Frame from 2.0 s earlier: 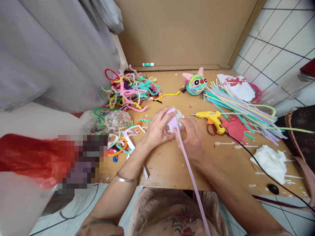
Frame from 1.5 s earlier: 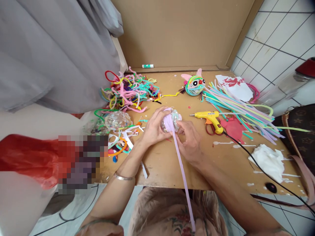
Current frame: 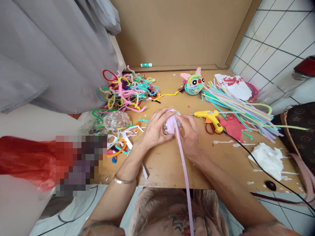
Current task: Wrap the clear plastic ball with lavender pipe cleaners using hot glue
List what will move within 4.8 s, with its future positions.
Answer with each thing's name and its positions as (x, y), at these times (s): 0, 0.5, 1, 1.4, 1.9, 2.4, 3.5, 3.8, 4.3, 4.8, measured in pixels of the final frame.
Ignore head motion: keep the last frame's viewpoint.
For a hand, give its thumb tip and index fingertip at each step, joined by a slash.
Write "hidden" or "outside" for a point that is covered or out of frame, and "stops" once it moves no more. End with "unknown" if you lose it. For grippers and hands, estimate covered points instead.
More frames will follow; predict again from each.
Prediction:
right hand: (177, 125)/(173, 117) (180, 125)/(171, 116) (180, 125)/(171, 117) (180, 125)/(171, 116) (183, 125)/(174, 115) (182, 126)/(172, 116) (183, 125)/(172, 116) (183, 126)/(172, 116) (183, 125)/(173, 116) (188, 121)/(181, 113)

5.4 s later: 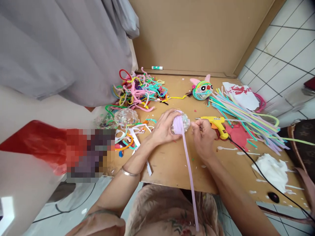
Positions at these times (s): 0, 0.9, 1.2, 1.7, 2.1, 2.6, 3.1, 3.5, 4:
long lavender pipe cleaners: (190, 174) (136, 108) (137, 151) (131, 126) (153, 163) (139, 165) (169, 173) (174, 174) (170, 172)
left hand: (180, 134)/(182, 115) (181, 128)/(180, 111) (180, 129)/(181, 111) (185, 127)/(183, 114) (181, 125)/(180, 112) (182, 132)/(181, 115) (184, 135)/(182, 117) stops
right hand: (193, 122)/(194, 129) (194, 124)/(192, 128) (188, 126)/(194, 138) (185, 130)/(185, 135) (191, 128)/(189, 133) (191, 126)/(189, 114) (188, 127)/(183, 118) (188, 127)/(183, 118) (188, 126)/(190, 113)

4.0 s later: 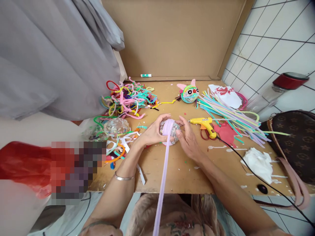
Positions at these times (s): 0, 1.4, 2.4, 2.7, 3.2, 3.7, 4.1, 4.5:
long lavender pipe cleaners: (163, 178) (160, 181) (155, 181) (147, 180) (155, 180) (148, 179) (148, 178) (150, 177)
right hand: (177, 130)/(178, 117) (177, 120)/(175, 121) (177, 123)/(175, 126) (177, 123)/(174, 126) (183, 126)/(175, 126) (184, 127)/(173, 123) stops

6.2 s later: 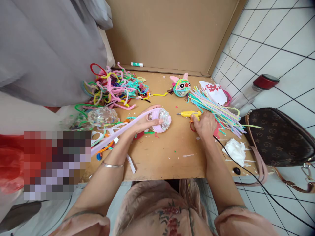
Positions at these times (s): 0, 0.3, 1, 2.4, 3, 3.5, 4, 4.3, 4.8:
long lavender pipe cleaners: (101, 146) (119, 158) (117, 127) (120, 147) (128, 156) (112, 148) (116, 151) (119, 152) (118, 154)
yellow hot glue gun: (192, 115) (192, 116) (190, 100) (183, 106) stops
right hand: (194, 115)/(201, 115) (190, 119)/(199, 117) (187, 108)/(193, 106) (181, 113)/(186, 112) (181, 113)/(186, 112) (180, 114)/(186, 113) (181, 114)/(186, 114) stops

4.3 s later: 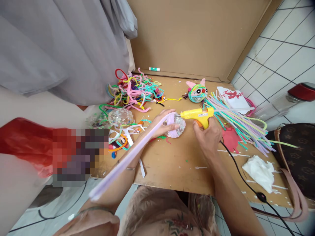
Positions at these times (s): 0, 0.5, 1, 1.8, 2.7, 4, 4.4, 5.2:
long lavender pipe cleaners: (132, 154) (131, 156) (129, 150) (132, 150) (174, 175) (217, 157) (225, 161) (222, 165)
yellow hot glue gun: (199, 115) (198, 115) (199, 114) (199, 114) (211, 120) (208, 123) stops
left hand: (179, 126)/(177, 112) (179, 127)/(177, 112) (179, 126)/(177, 112) (179, 127)/(176, 110) (180, 128)/(177, 111) (176, 133)/(176, 111) stops
right hand: (196, 122)/(201, 123) (195, 122)/(200, 124) (195, 123)/(202, 125) (195, 123)/(203, 126) (206, 124)/(215, 124) (184, 123)/(178, 123) (183, 125)/(179, 124) (180, 127)/(177, 128)

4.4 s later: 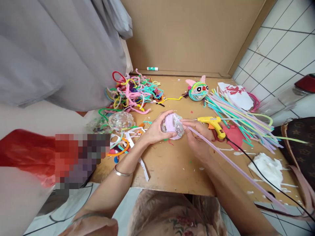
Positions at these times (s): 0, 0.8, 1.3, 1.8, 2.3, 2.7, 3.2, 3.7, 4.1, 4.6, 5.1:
long lavender pipe cleaners: (231, 163) (228, 167) (224, 170) (227, 174) (224, 171) stops
right hand: (184, 126)/(180, 125) (181, 129)/(178, 129) (179, 131)/(176, 131) stops

